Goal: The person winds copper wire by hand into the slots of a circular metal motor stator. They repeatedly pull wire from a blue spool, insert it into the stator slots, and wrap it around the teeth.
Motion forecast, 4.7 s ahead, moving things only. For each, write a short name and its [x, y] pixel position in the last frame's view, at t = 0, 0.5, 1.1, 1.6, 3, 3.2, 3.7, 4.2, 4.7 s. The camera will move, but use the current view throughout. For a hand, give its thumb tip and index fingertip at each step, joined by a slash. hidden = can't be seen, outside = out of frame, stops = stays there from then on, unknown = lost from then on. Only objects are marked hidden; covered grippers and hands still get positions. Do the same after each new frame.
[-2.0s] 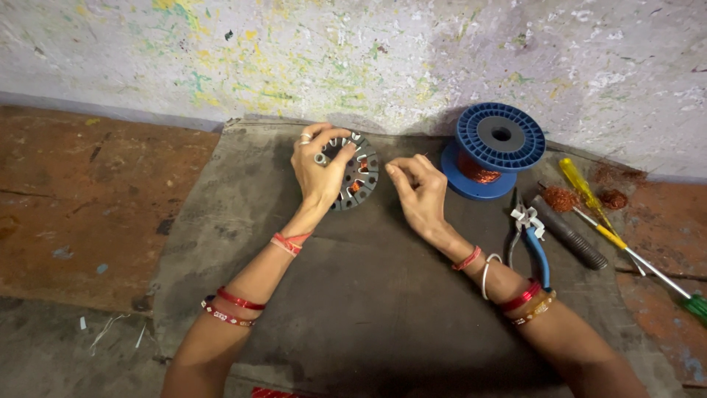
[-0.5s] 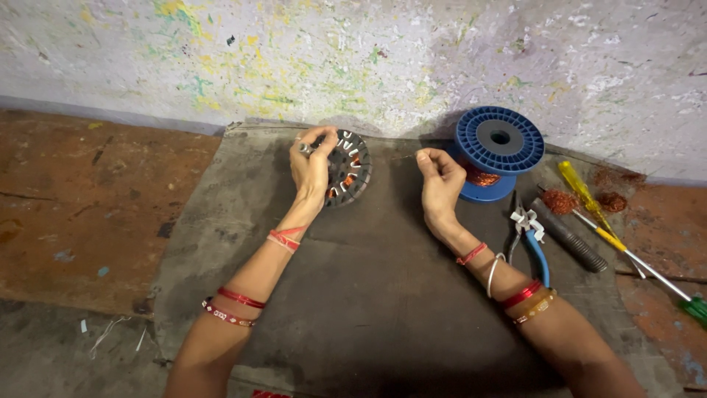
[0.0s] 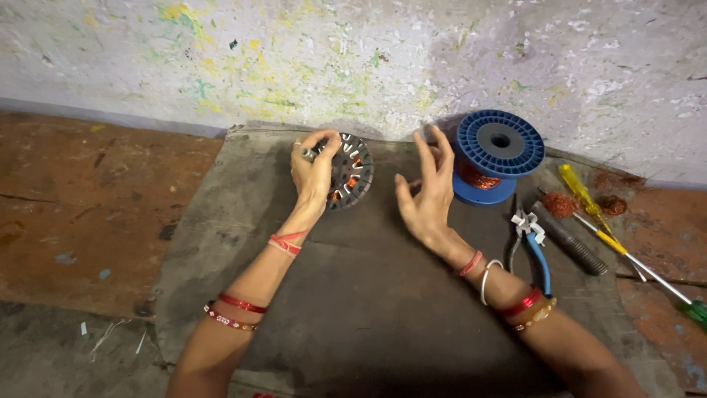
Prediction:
thin copper wire strand: hidden hidden [394, 166] [403, 158] hidden hidden [376, 177] [389, 164] [389, 163]
left hand: [336, 137]/[333, 136] [341, 140]/[336, 137] [354, 149]/[348, 142] [348, 146]/[345, 140] [329, 134]/[330, 131] [335, 139]/[337, 136] [336, 138]/[340, 138] [343, 140]/[346, 141] [331, 134]/[339, 139]
right hand: [402, 177]/[418, 137] [382, 186]/[377, 158] [401, 167]/[402, 169] [416, 157]/[413, 161] [388, 192]/[385, 161] [378, 192]/[377, 158] [383, 179]/[387, 175] [401, 166]/[400, 167] [402, 166]/[402, 166]

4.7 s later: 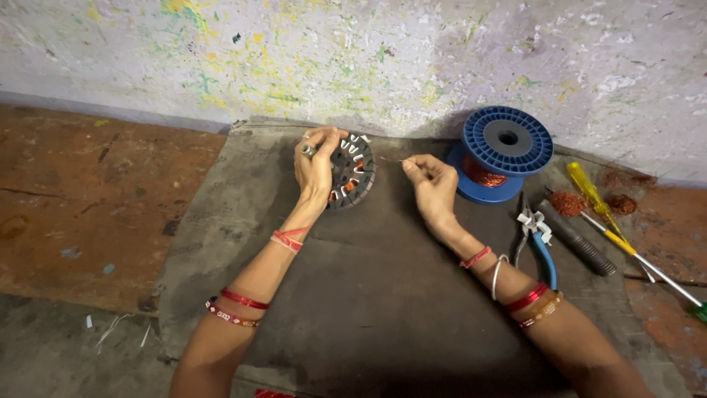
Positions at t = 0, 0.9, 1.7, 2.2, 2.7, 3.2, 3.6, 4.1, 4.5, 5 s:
thin copper wire strand: [393, 161] [410, 153] hidden hidden hidden hidden hidden hidden hidden hidden
left hand: [335, 132]/[343, 137] [317, 122]/[331, 126] [371, 157]/[367, 140] [403, 171]/[405, 175] [379, 154]/[380, 160] [387, 154]/[384, 155] [396, 157]/[399, 157] [388, 165]/[384, 167] [403, 210]/[395, 199] [419, 198]/[423, 172]
right hand: [406, 164]/[406, 164] [426, 154]/[423, 157] [359, 231]/[358, 222] [363, 236]/[362, 227] [360, 228]/[365, 225] [362, 217]/[360, 208] [364, 213]/[363, 203] [384, 207]/[398, 196] [387, 207]/[397, 206] [364, 297]/[374, 250]

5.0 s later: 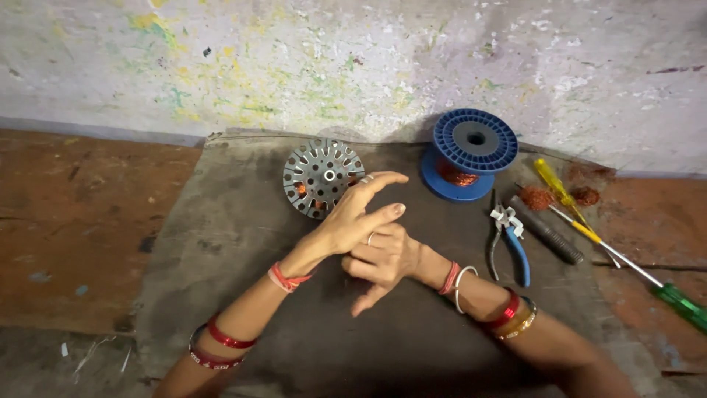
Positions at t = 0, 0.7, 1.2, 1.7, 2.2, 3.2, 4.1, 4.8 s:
blue spool of copper wire: [468, 154] [468, 154] [468, 154] [468, 154] [468, 154] [467, 158] [464, 156] [454, 154]
left hand: [399, 208]/[401, 181] [399, 227]/[393, 225] [396, 212]/[397, 182] [399, 222]/[404, 176] [402, 230]/[389, 171] [393, 213]/[392, 212] [397, 217]/[399, 212] [357, 186]/[364, 147]
right hand: [349, 310]/[357, 262] [414, 188]/[412, 149] [410, 191]/[411, 175] [420, 191]/[422, 175] [401, 215]/[391, 199] [462, 179]/[451, 134] [417, 150]/[452, 104] [434, 174]/[434, 114]

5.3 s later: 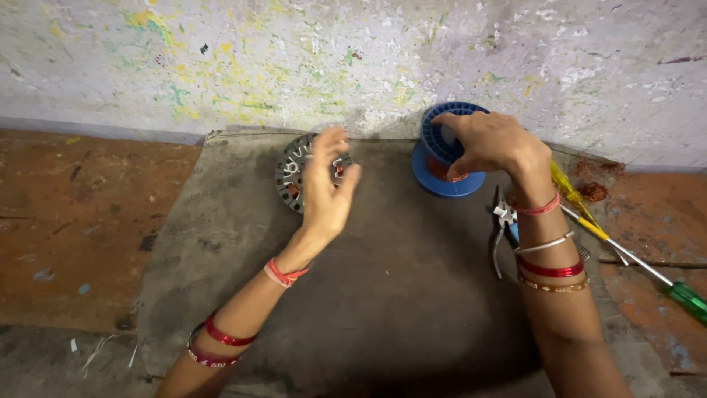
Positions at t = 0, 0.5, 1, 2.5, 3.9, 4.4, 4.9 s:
left hand: [357, 168]/[338, 128] [431, 289]/[422, 264] [422, 275]/[401, 271] [432, 281]/[426, 239] [461, 213]/[458, 201] [417, 199]/[412, 198] [416, 199]/[410, 197]
right hand: [451, 180]/[436, 118] [454, 180]/[436, 120] [429, 157]/[449, 112] [428, 150]/[444, 111] [421, 140]/[455, 124] [456, 176]/[445, 123] [415, 150]/[449, 117]

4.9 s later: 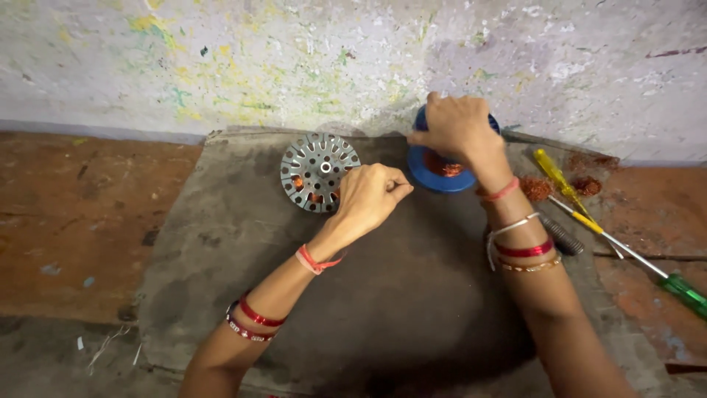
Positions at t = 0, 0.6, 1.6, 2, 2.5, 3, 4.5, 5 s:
left hand: [409, 188]/[404, 186] [422, 198]/[418, 200] [425, 197]/[427, 202] [424, 199]/[424, 206] [424, 199]/[426, 205] [425, 211]/[422, 214] [424, 212]/[421, 211] [416, 185]/[414, 186]
right hand: [409, 141]/[441, 108] [417, 150]/[439, 108] [418, 147]/[444, 106] [447, 155]/[454, 93] [463, 163]/[454, 108] [446, 157]/[458, 110] [422, 142]/[445, 100] [445, 161]/[440, 102]

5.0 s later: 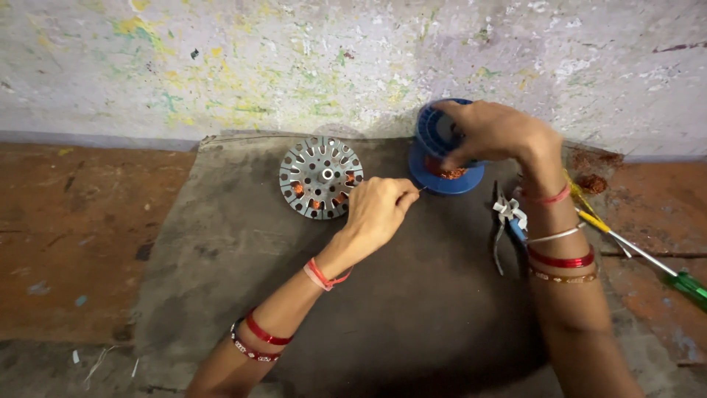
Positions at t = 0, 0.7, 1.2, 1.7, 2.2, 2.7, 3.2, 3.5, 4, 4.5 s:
thin copper wire strand: [422, 189] [409, 182] [406, 179] hidden hidden hidden hidden hidden hidden hidden
left hand: [417, 193]/[415, 193] [394, 185]/[400, 184] [383, 188]/[398, 181] [382, 191]/[395, 164] [335, 134]/[342, 121] [332, 151]/[324, 146] [315, 150]/[317, 149] [307, 151]/[317, 156] [294, 149]/[308, 151] [292, 150]/[307, 152]
right hand: [446, 167]/[440, 107] [414, 144]/[441, 103] [419, 153]/[437, 104] [438, 167]/[425, 119] [401, 147]/[372, 130] [366, 174]/[363, 166] [372, 169]/[373, 167] [374, 172]/[376, 171] [362, 196]/[360, 176] [368, 182]/[371, 182]

